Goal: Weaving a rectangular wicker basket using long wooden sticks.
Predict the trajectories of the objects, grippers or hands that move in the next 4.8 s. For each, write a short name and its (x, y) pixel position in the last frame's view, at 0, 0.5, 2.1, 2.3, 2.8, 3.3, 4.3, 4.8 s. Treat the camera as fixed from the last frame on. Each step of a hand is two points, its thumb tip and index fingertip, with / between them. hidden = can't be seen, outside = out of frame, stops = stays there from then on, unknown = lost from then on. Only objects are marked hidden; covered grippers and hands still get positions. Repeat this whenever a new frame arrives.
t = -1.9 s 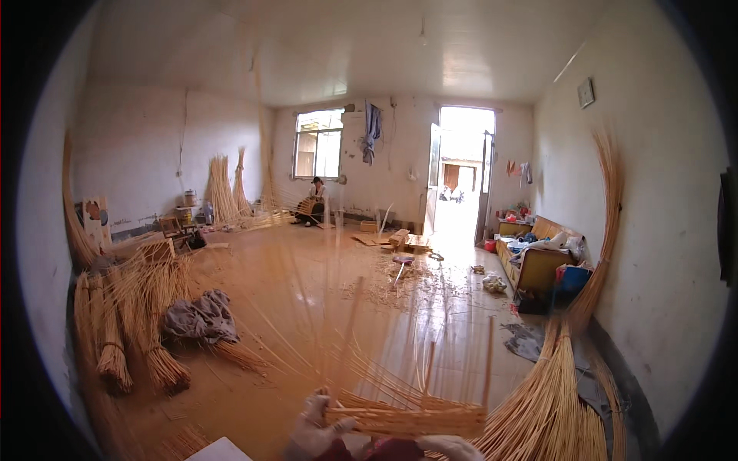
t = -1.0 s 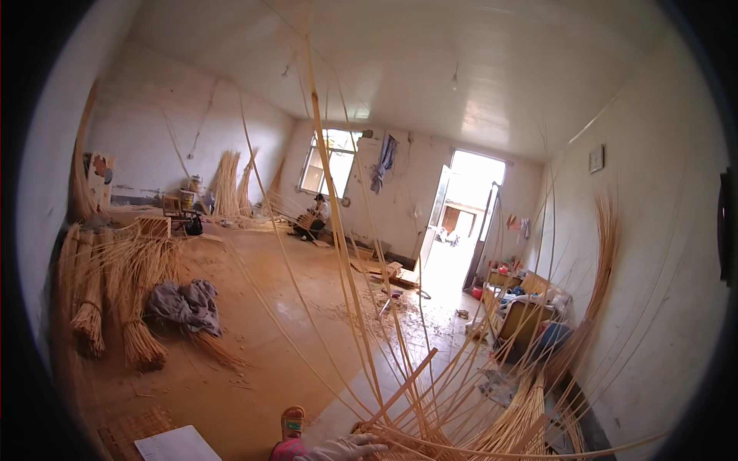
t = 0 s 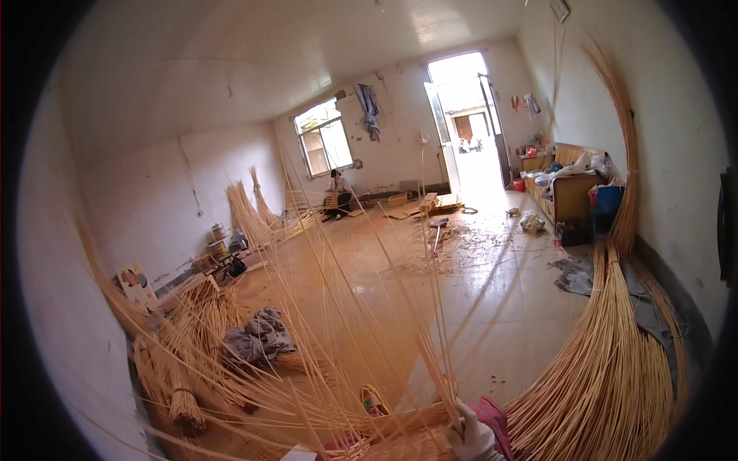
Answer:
rectangular wicker basket: (404, 438) (412, 438) (401, 445) (401, 443) (421, 441) (426, 440) (406, 441) (416, 440)
left hand: outside outside (370, 425)/(347, 414) (365, 430)/(358, 420) (394, 435)/(369, 416) (403, 430)/(376, 406) (476, 453)/(467, 439) outside/(469, 448)
right hand: (449, 432)/(455, 409) outside/(456, 436) (410, 423)/(414, 400) (344, 378)/(346, 364) (420, 402)/(414, 381) (497, 388)/(461, 405) (471, 392)/(462, 410) (487, 404)/(476, 411)

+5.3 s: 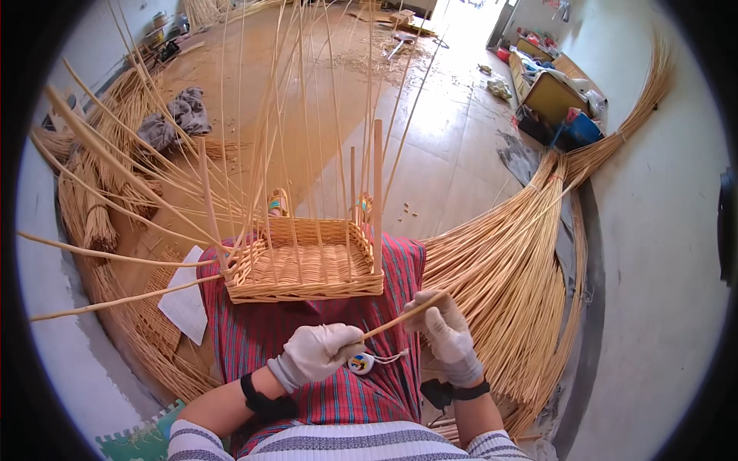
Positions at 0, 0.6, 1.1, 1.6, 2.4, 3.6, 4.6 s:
long willow strand: (404, 317) (473, 261) (359, 179) (392, 251) (406, 259) (186, 257) hidden
left hand: (363, 350)/(362, 339) (336, 270)/(335, 260) (354, 268)/(356, 279) (352, 270)/(355, 285) (372, 306)/(365, 258) (299, 278)/(302, 268) (387, 239)/(381, 215)
right hand: (428, 310)/(421, 296) (438, 273)/(441, 270) (363, 184)/(363, 143) (431, 221)/(424, 211) (452, 243)/(435, 241) (350, 288)/(364, 271) (365, 260)/(372, 253)

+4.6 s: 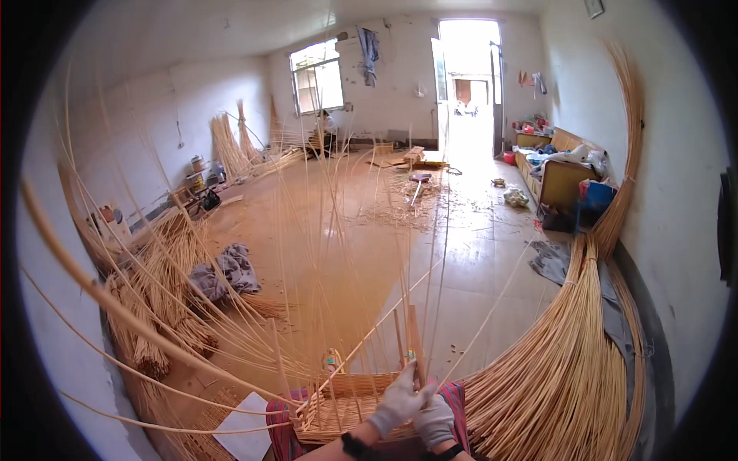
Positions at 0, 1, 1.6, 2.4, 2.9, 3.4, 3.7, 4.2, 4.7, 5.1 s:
left hand: (432, 386)/(425, 367) (369, 430)/(359, 411) (385, 440)/(385, 435) outside outside stops
right hand: (416, 404)/(422, 397) (393, 425)/(394, 406) outside (482, 448)/(482, 448) (472, 421)/(481, 413) (512, 440)/(520, 429) outside/(534, 455) (523, 456)/(530, 456) (518, 448)/(520, 452) (518, 443)/(523, 446)

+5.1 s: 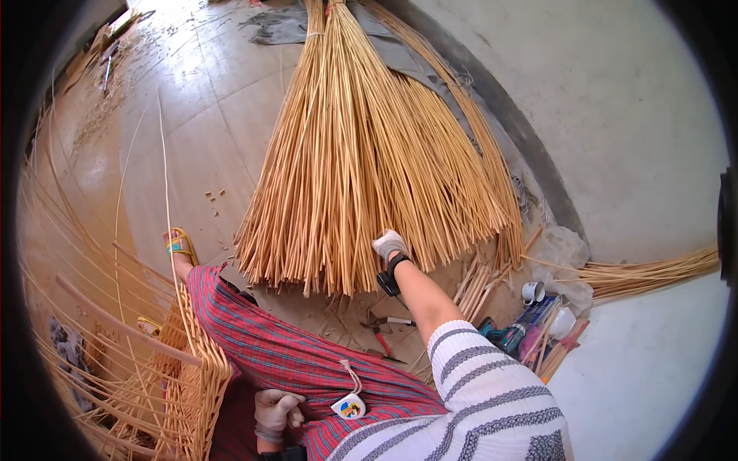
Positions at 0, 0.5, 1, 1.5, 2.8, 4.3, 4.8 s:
small bunch of willow strands: hidden hidden hidden (379, 227) (269, 370) (269, 375) (273, 403)
left hand: (293, 396)/(300, 399) (294, 395)/(301, 397) (295, 396)/(303, 398) (292, 394)/(302, 398) (276, 441)/(277, 424) outside (237, 449)/(225, 444)
right hand: (372, 241)/(381, 237) (377, 241)/(385, 239) (379, 251)/(384, 245) (383, 249)/(390, 245) outside/(280, 444) (287, 439)/(283, 427) (239, 438)/(220, 420)

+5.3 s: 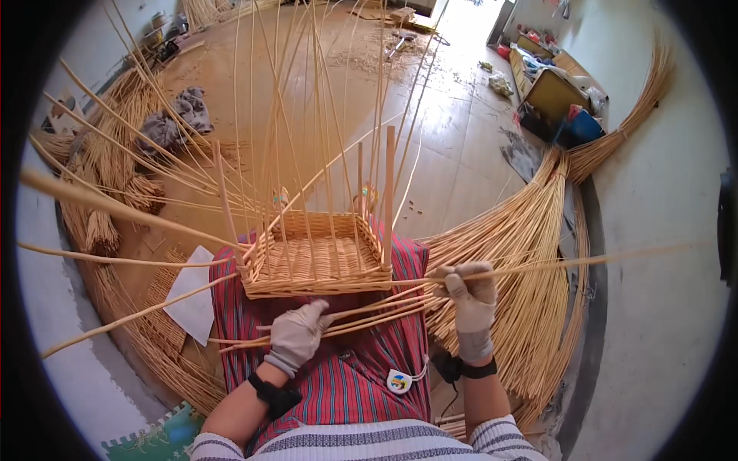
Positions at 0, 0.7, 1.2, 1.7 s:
long willow strand: (496, 272) (465, 250) (340, 156) (327, 220)
left hand: (333, 320)/(325, 310) (353, 277)/(347, 266) (346, 262)/(350, 271) (350, 268)/(348, 273)
right hand: (452, 278)/(460, 272) (431, 257)/(433, 260) (334, 179)/(342, 145) (414, 242)/(416, 228)

